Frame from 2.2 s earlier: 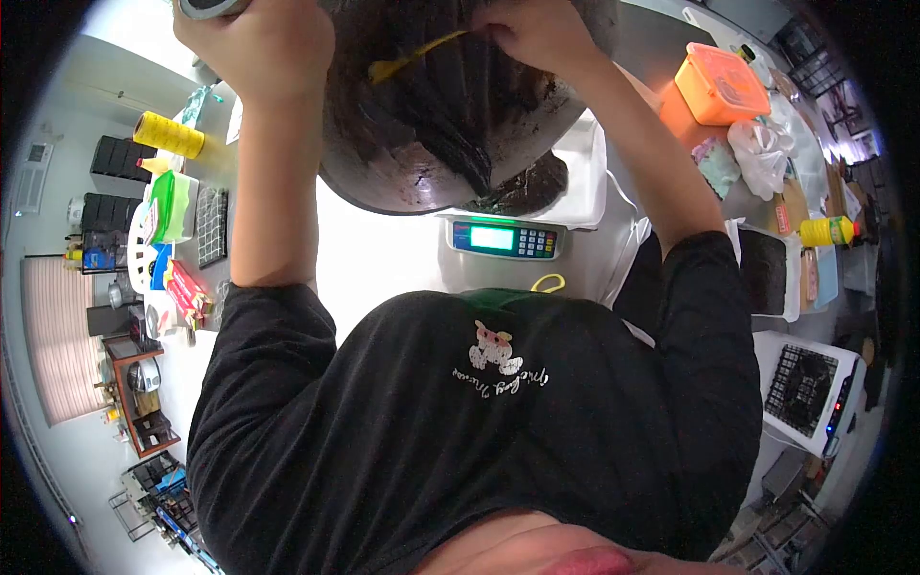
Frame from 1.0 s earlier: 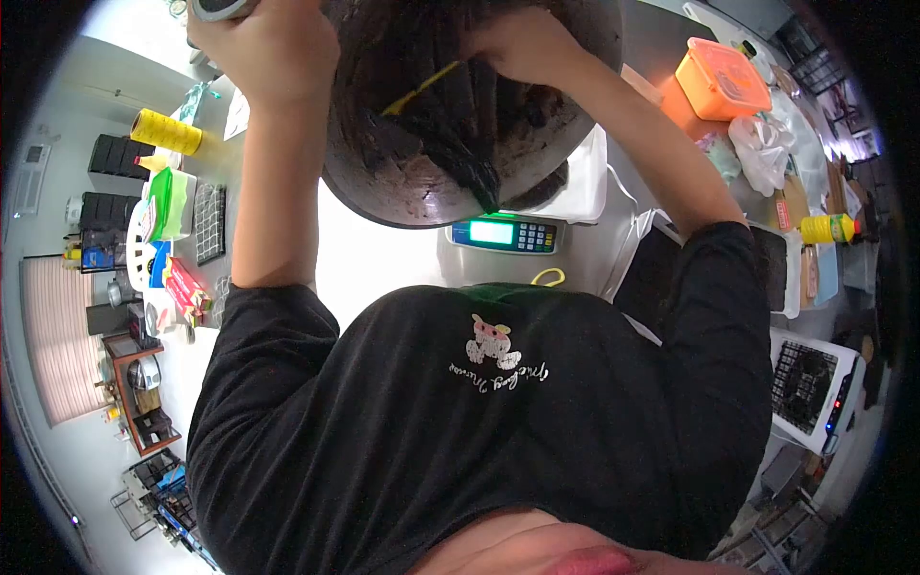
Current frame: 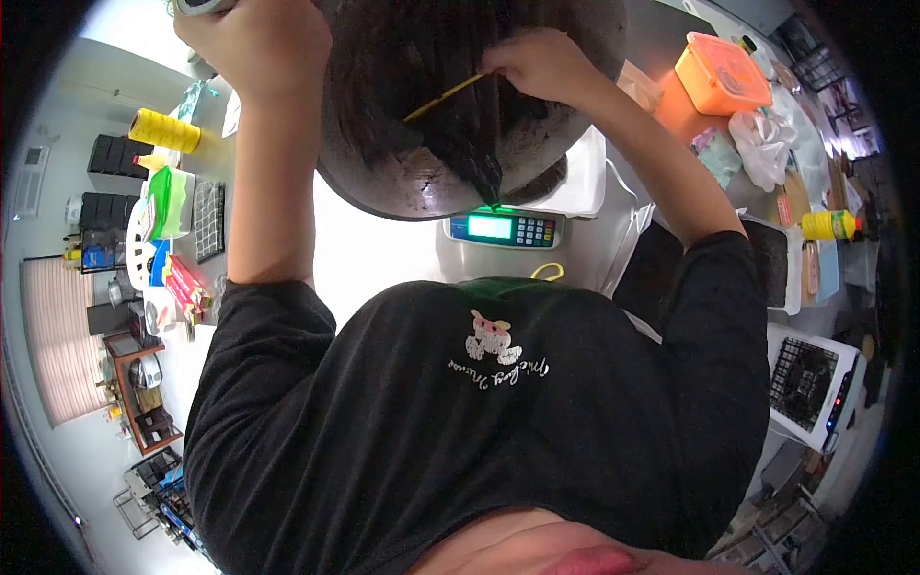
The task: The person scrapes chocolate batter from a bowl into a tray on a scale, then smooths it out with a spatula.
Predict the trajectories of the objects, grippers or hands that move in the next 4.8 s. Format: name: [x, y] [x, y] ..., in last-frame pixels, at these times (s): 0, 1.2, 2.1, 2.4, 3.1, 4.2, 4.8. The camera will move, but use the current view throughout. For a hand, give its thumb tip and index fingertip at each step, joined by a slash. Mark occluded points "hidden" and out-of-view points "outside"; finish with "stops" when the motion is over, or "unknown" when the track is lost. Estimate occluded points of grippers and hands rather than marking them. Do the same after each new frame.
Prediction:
large metal wok with handle: [467, 79] [476, 62] [470, 65] [440, 79] [305, 128] [231, 215] [269, 243]
yellow spatula: [440, 99] [493, 100] [507, 142] [534, 136] [567, 145] [453, 123] [340, 213]
left hand: outside outside outside outside [68, 128]/[73, 128] [134, 247]/[135, 251] [195, 249]/[191, 254]
right hand: [500, 68]/[485, 65] [543, 92]/[534, 85] [555, 139]/[546, 134] [581, 129]/[572, 126] [608, 176]/[601, 160] [482, 150]/[480, 140] [370, 226]/[361, 216]

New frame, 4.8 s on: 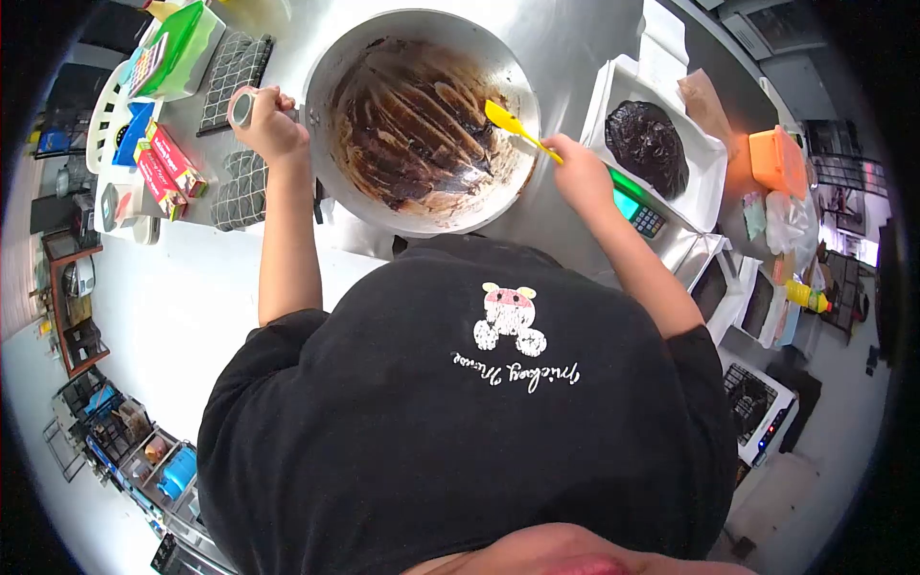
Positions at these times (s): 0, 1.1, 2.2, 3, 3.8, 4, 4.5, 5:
large metal wok with handle: [420, 122] [395, 134] [443, 136] [439, 137] [404, 134] stops
yellow spatula: [519, 129] [440, 195] [692, 153] [679, 138] [506, 134] [489, 167] [477, 126] [473, 151]
left hand: [274, 89]/[262, 95] [272, 95]/[266, 103] [284, 129]/[280, 134] [272, 135]/[269, 144] [268, 94]/[251, 95] [271, 88]/[256, 90] [274, 90]/[259, 95] [276, 90]/[266, 99]
right hand: [560, 162]/[547, 145] [476, 220]/[465, 209] [704, 193]/[702, 173] [699, 189]/[696, 163] [552, 157]/[538, 146] [535, 187]/[521, 179] [520, 159]/[505, 146] [517, 178]/[502, 167]

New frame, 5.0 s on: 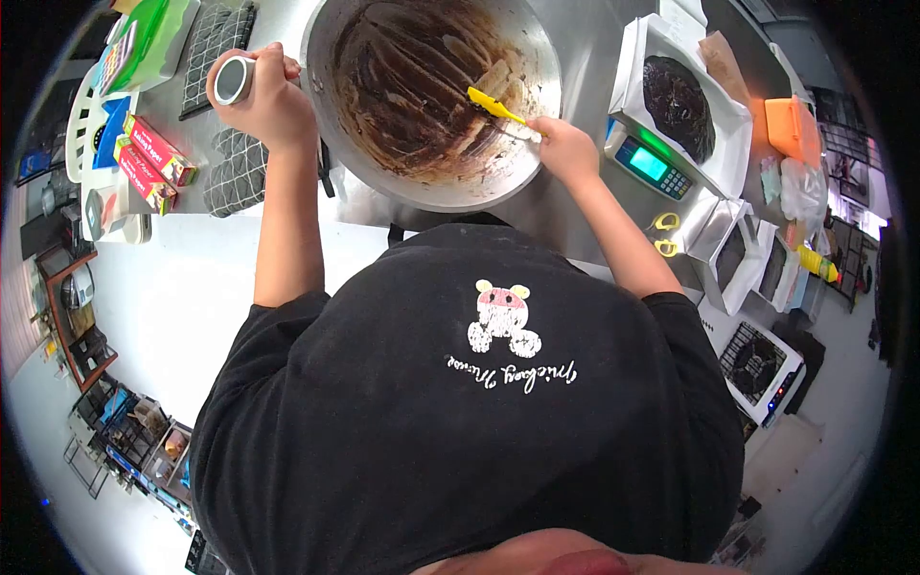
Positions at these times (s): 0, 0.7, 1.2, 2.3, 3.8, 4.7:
large metal wok with handle: [431, 91] [437, 91] [442, 97] [463, 98] [453, 102] [441, 102]
yellow spatula: [497, 108] [499, 122] [473, 164] [562, 124] [660, 84] [508, 101]
left hand: [270, 48]/[258, 60] [272, 47]/[262, 61] [277, 49]/[257, 54] [287, 49]/[269, 57] [276, 86]/[270, 100] [280, 86]/[265, 93]
right hand: [548, 137]/[530, 125] [546, 149]/[530, 138] [527, 185]/[507, 172] [609, 159]/[595, 142] [678, 139]/[677, 115] [555, 121]/[543, 116]

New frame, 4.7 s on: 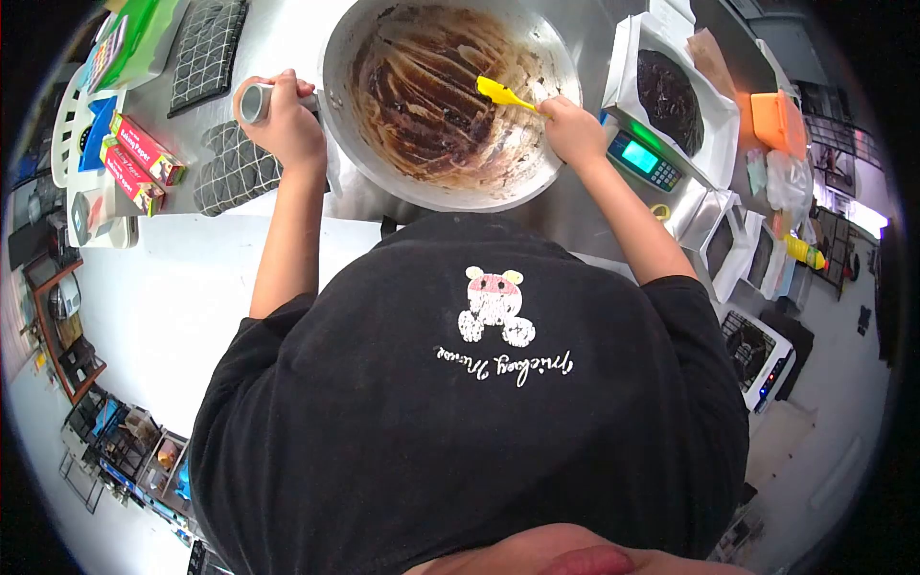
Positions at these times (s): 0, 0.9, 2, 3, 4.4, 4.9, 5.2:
large metal wok with handle: [450, 95] [454, 110] [455, 112] [459, 114] stops
yellow spatula: [507, 96] [479, 149] [518, 116] [495, 150] [491, 149] [473, 175] [514, 162]
left hand: [285, 74]/[270, 82] [286, 85]/[272, 92] [288, 90]/[273, 100] stops
right hand: [554, 116]/[542, 112] [532, 163]/[517, 158] [569, 142]/[553, 129] [556, 161]/[537, 152] [543, 157]/[529, 152] [530, 172]/[512, 169] [563, 178]/[549, 171]

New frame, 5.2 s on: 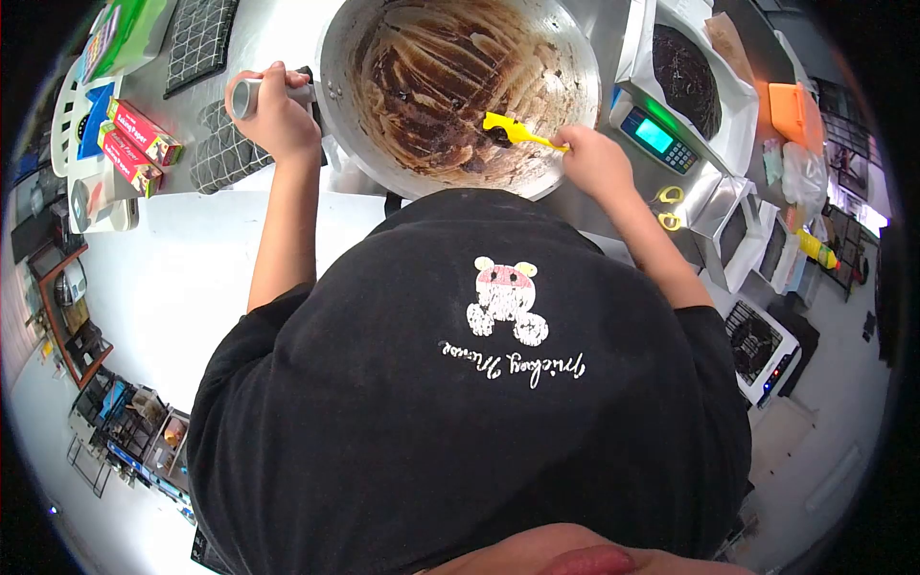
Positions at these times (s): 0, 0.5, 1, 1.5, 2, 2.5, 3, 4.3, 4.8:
large metal wok with handle: [457, 88] [460, 85] [460, 89] [458, 90] [479, 80] stops
yellow spatula: [520, 134] [541, 112] [522, 131] [489, 167] [713, 78] [736, 84] [542, 90] [525, 99] [534, 78]
left hand: [275, 67]/[259, 76] [278, 73]/[261, 81] [277, 76]/[260, 82] [275, 78]/[260, 85] [274, 80]/[269, 90] [278, 102]/[264, 110] [291, 61]/[268, 64] [297, 51]/[281, 60] [293, 51]/[272, 57]
right hand: [572, 152]/[558, 145] [589, 139]/[577, 127] [574, 146]/[560, 140] [544, 181]/[530, 173] [723, 127]/[722, 110] [746, 134]/[746, 112] [591, 112]/[576, 102] [574, 121]/[561, 115] [575, 111]/[562, 102]

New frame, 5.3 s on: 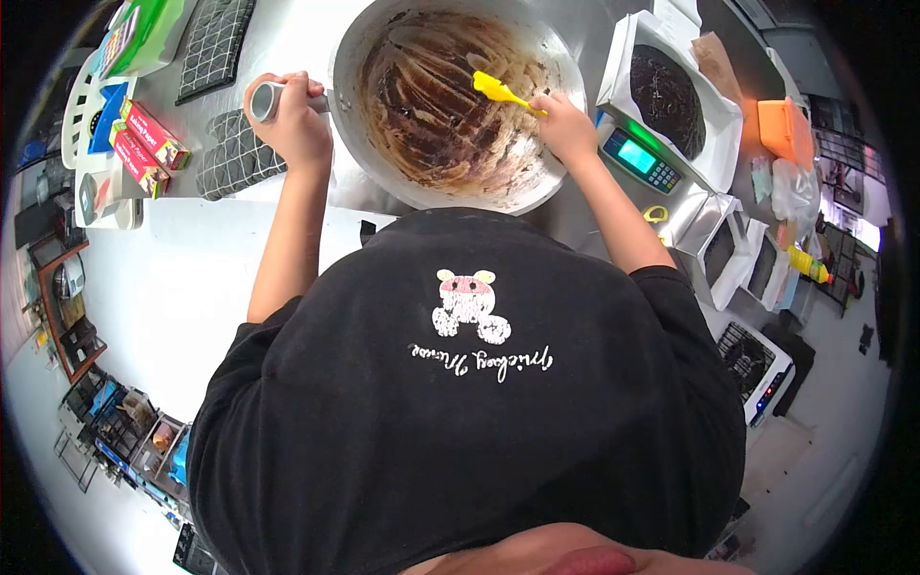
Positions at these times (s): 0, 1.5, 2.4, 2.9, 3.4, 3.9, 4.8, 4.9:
yellow spatula: [505, 93] [439, 162] [447, 139] [431, 161] [498, 112] [708, 110] [722, 112] [671, 95]
left hand: [299, 76]/[278, 77] [289, 91]/[275, 96] [287, 92]/[270, 94] [285, 93]/[268, 97] [285, 91]/[265, 93] [281, 84]/[271, 87] [281, 78]/[269, 85] [284, 76]/[270, 83]
right hand: [547, 117]/[536, 108] [489, 175]/[474, 167] [493, 159]/[479, 151] [481, 171]/[467, 166] [544, 145]/[530, 127] [724, 151]/[720, 132] [734, 155]/[732, 139] [693, 144]/[692, 125]

